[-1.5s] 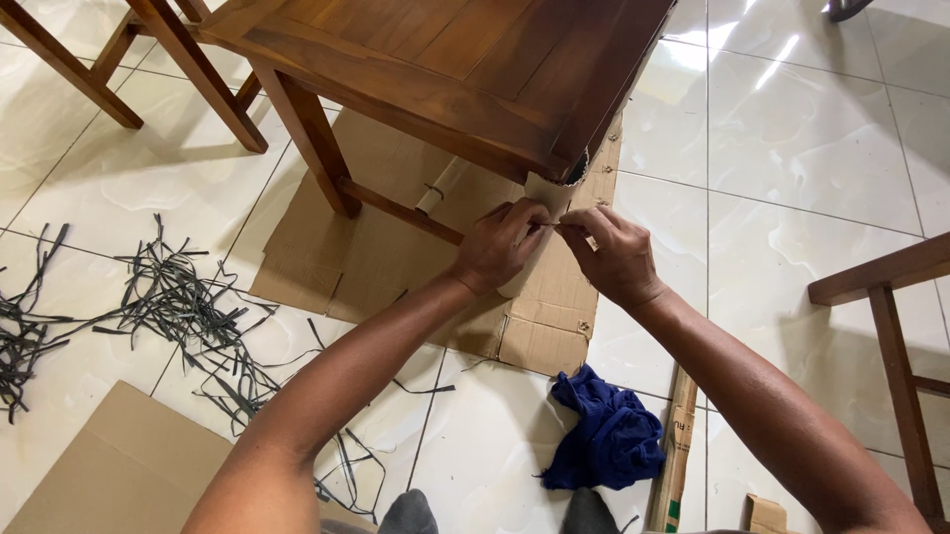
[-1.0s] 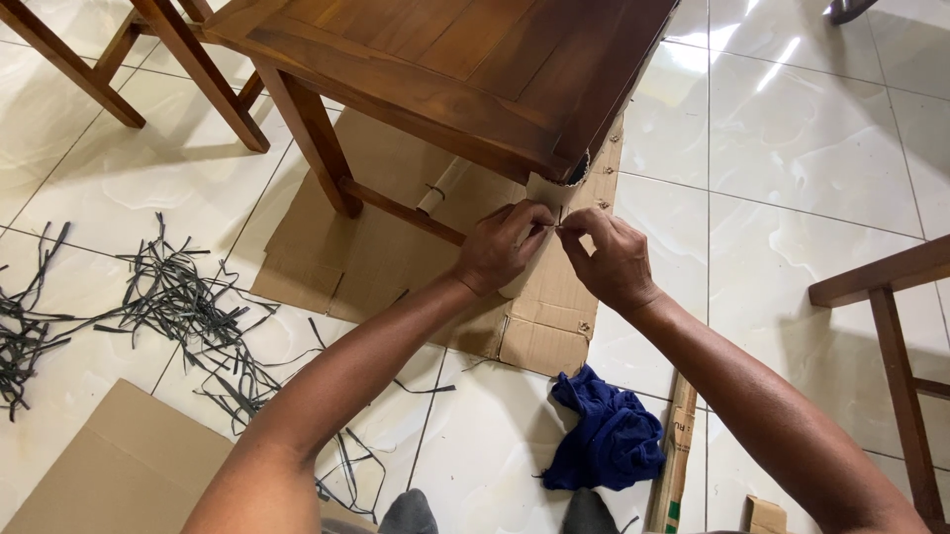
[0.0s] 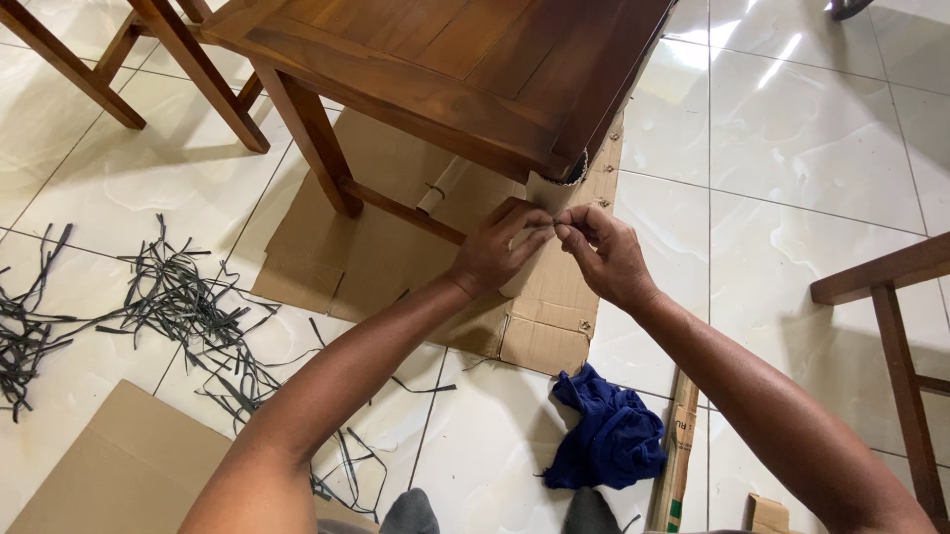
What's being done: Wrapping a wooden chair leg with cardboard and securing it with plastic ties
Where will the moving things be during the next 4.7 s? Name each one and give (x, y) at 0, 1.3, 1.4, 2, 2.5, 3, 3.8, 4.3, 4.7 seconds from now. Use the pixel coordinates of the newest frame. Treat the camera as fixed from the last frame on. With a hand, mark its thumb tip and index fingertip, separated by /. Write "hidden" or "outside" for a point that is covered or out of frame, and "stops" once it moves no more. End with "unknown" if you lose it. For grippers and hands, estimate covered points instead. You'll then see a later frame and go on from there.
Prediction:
left hand: (547, 231)/(549, 219) (530, 225)/(540, 224) (526, 223)/(535, 222) (534, 241)/(537, 239) (536, 217)/(539, 215) stops
right hand: (559, 231)/(558, 225) (573, 210)/(574, 212) (572, 208)/(575, 210) (555, 220)/(554, 219) (547, 221)/(547, 218) (553, 219)/(554, 218) stops

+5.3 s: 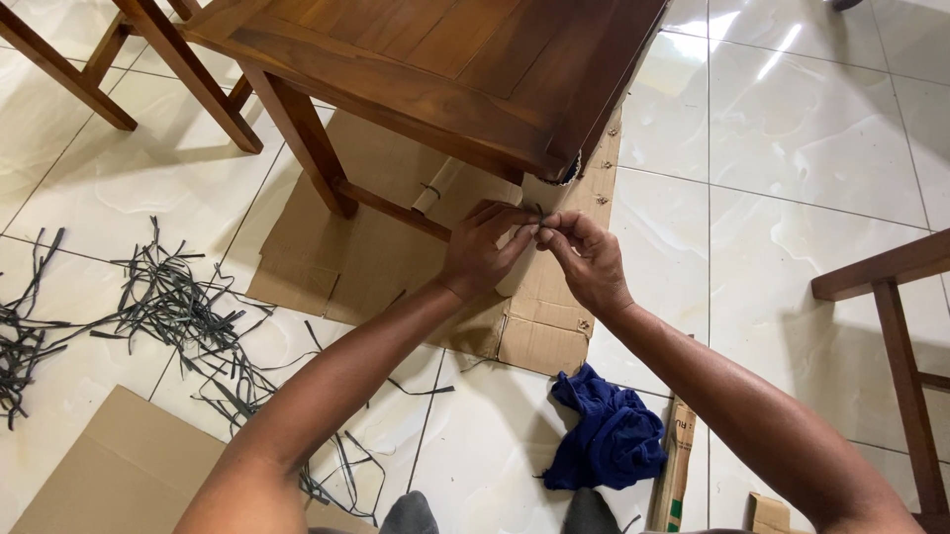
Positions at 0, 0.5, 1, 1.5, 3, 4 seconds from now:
left hand: (532, 223)/(534, 219) (532, 221)/(535, 220) (529, 219)/(531, 216) (525, 215)/(531, 210) (380, 311)/(386, 302) (357, 363)/(368, 358)
right hand: (541, 233)/(543, 222) (542, 231)/(543, 222) (548, 230)/(550, 222) (557, 232)/(558, 236) (538, 345)/(541, 342) (532, 359)/(534, 355)

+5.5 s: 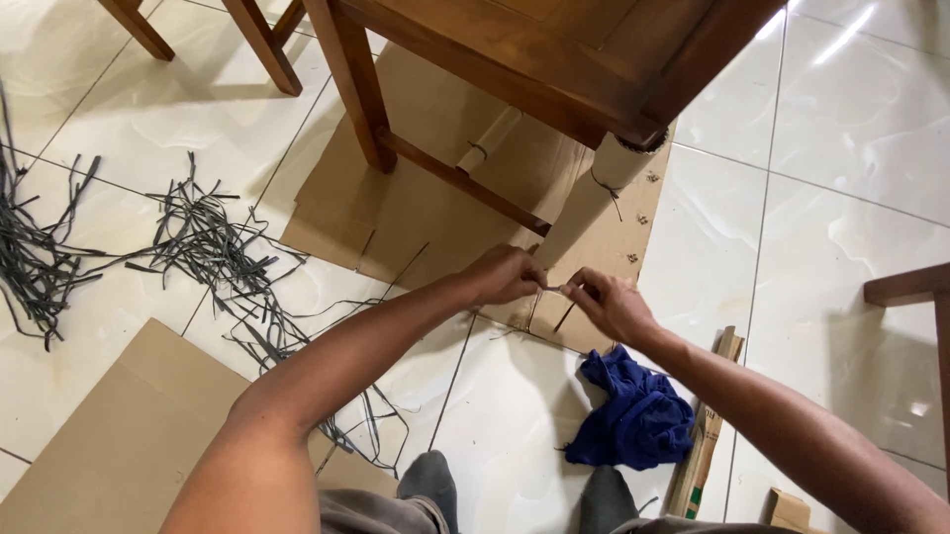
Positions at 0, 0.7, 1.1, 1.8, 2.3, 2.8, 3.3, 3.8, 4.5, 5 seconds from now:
black plastic tie: (551, 288) (574, 266) (584, 266) (610, 211) (612, 206) (554, 193) (566, 238) (564, 254) (569, 246) (570, 243)
left hand: (534, 288)/(540, 292) (558, 272)/(559, 273) (565, 266)/(563, 265) (537, 211)/(534, 209) (564, 191)/(580, 178) (540, 203)/(539, 200) (564, 243)/(562, 240) (570, 257)/(563, 251) (566, 266)/(566, 257) (563, 251)/(559, 252)
right hand: (572, 293)/(573, 295) (590, 273)/(592, 275) (598, 270)/(598, 271) (658, 221)/(664, 229) (600, 190)/(592, 203) (611, 215)/(606, 218) (577, 260)/(576, 266) (572, 269)/(569, 269) (571, 244)/(566, 237) (580, 257)/(572, 246)

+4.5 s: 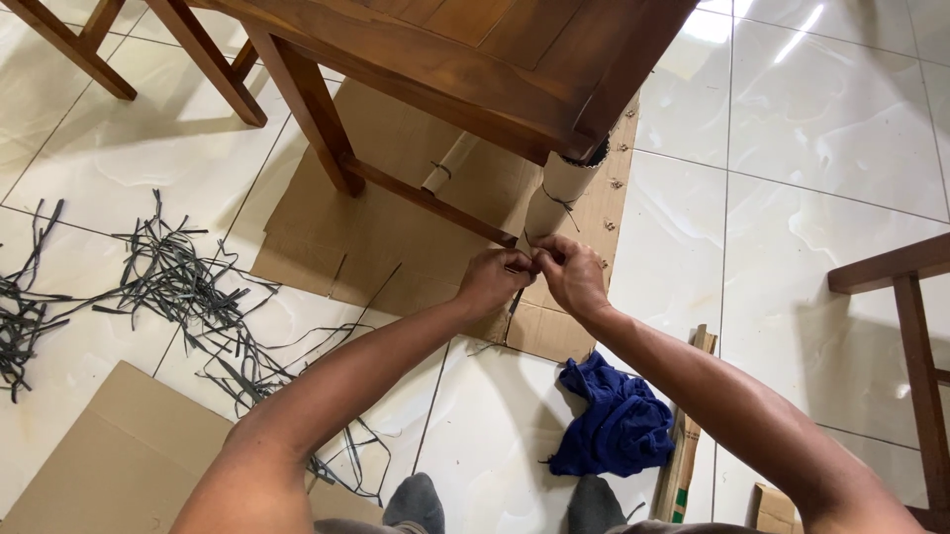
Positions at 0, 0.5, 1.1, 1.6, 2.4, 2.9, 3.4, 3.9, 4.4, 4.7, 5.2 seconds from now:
black plastic tie: (533, 260) (534, 256) (535, 252) (543, 246) (533, 249) (536, 254) (539, 240) (542, 244) (540, 241) stops
left hand: (532, 280)/(532, 270) (527, 265)/(524, 266) (529, 256)/(530, 248) (528, 256)/(531, 249) (526, 257)/(534, 242) (524, 260)/(523, 247) (519, 242)/(516, 246) (531, 256)/(528, 262) (513, 244)/(520, 244) (516, 237)/(522, 239) (509, 260)/(519, 258)
right hand: (535, 258)/(529, 251) (544, 270)/(536, 259) (543, 260)/(543, 256) (548, 250)/(553, 245) (541, 261)/(539, 255) (543, 263)/(542, 252) (565, 248)/(566, 243) (559, 248)/(554, 241) (563, 251)/(557, 243) (547, 265)/(539, 257) (554, 252)/(549, 245)

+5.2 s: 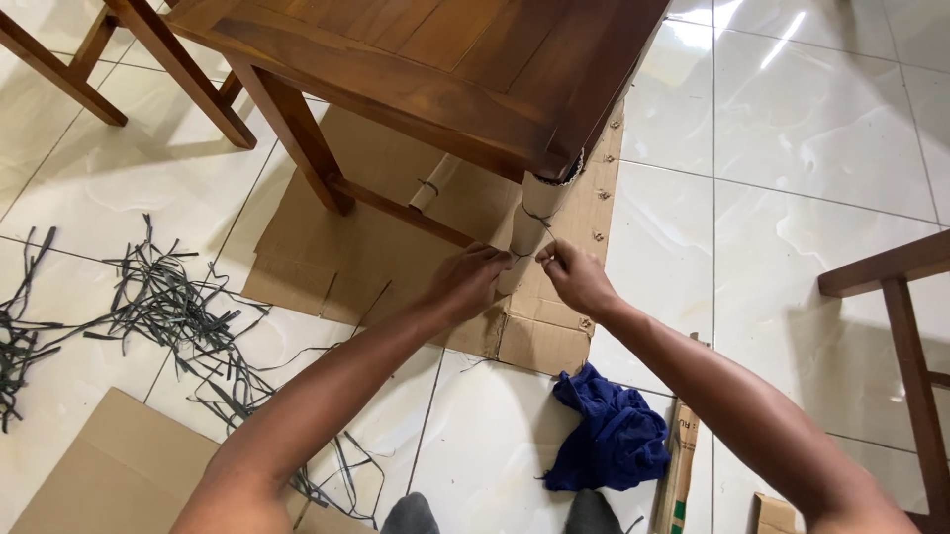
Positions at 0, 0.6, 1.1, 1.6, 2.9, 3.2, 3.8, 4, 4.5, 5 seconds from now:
left hand: (498, 274)/(508, 271) (505, 265)/(510, 264) (517, 258)/(520, 257) (518, 255)/(518, 255) (511, 261)/(512, 258) (514, 263)/(512, 258) (511, 253)/(508, 254) (511, 254)/(508, 255) (511, 252)/(507, 252) (507, 242)/(504, 250)
right hand: (543, 264)/(538, 258) (525, 266)/(526, 262) (526, 265)/(529, 262) (528, 262)/(536, 260) (524, 265)/(524, 260) (524, 265)/(524, 261) (540, 276)/(541, 278) (536, 280)/(539, 282) (534, 285)/(538, 287) (549, 293)/(553, 290)

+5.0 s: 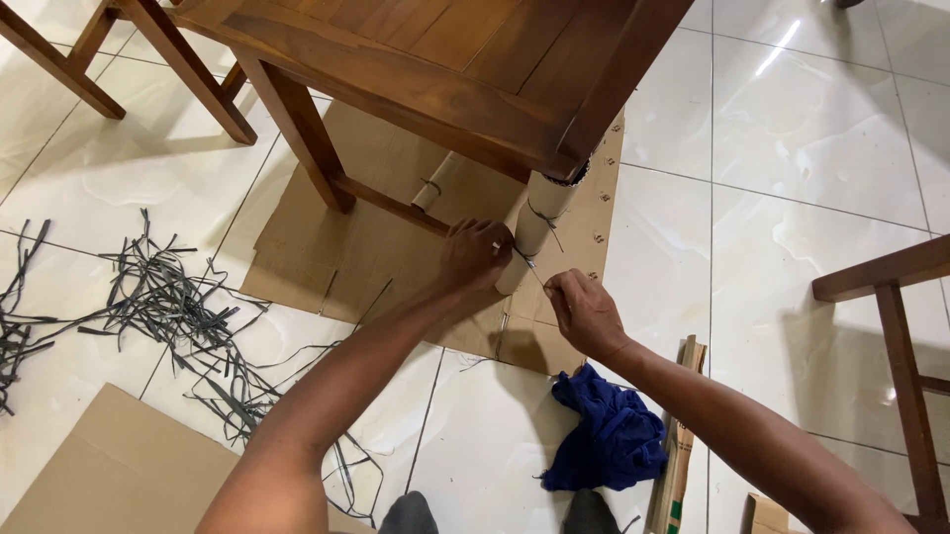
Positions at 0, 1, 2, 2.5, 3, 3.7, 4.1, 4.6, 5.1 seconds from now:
wooden chair: (453, 61) (444, 63) (445, 46) (442, 46) (435, 54) (443, 74) (435, 80) (432, 110) (432, 110)
rolled cardboard sleeve: (533, 230) (518, 247) (516, 234) (519, 226) (545, 222) (572, 221) (564, 228) stops
black plastic tie: (545, 218) hidden hidden hidden hidden (580, 212) (573, 220) stops
black plastic tie: (527, 261) (514, 267) (512, 252) (514, 245) (539, 237) (558, 241) (548, 247) (559, 253) (559, 253)
creased flat cardboard sheet: (425, 248) (425, 248) (425, 248) (429, 245) (435, 247) (449, 266) (441, 273) stops
left hand: (508, 242)/(504, 249) (412, 222)/(413, 216) (418, 236)/(418, 202) (419, 237)/(407, 197) (437, 237)/(412, 225) (420, 269)/(420, 230) (418, 274)/(414, 237) (407, 291)/(414, 249) (282, 363)/(282, 354)
right hand: (549, 293)/(553, 290) (495, 212)/(577, 161) (500, 200)/(550, 170) (506, 197)/(562, 166) (542, 191)/(576, 160) (557, 245)/(571, 214) (535, 249)/(548, 232) (535, 272)/(556, 250) (443, 365)/(447, 360)

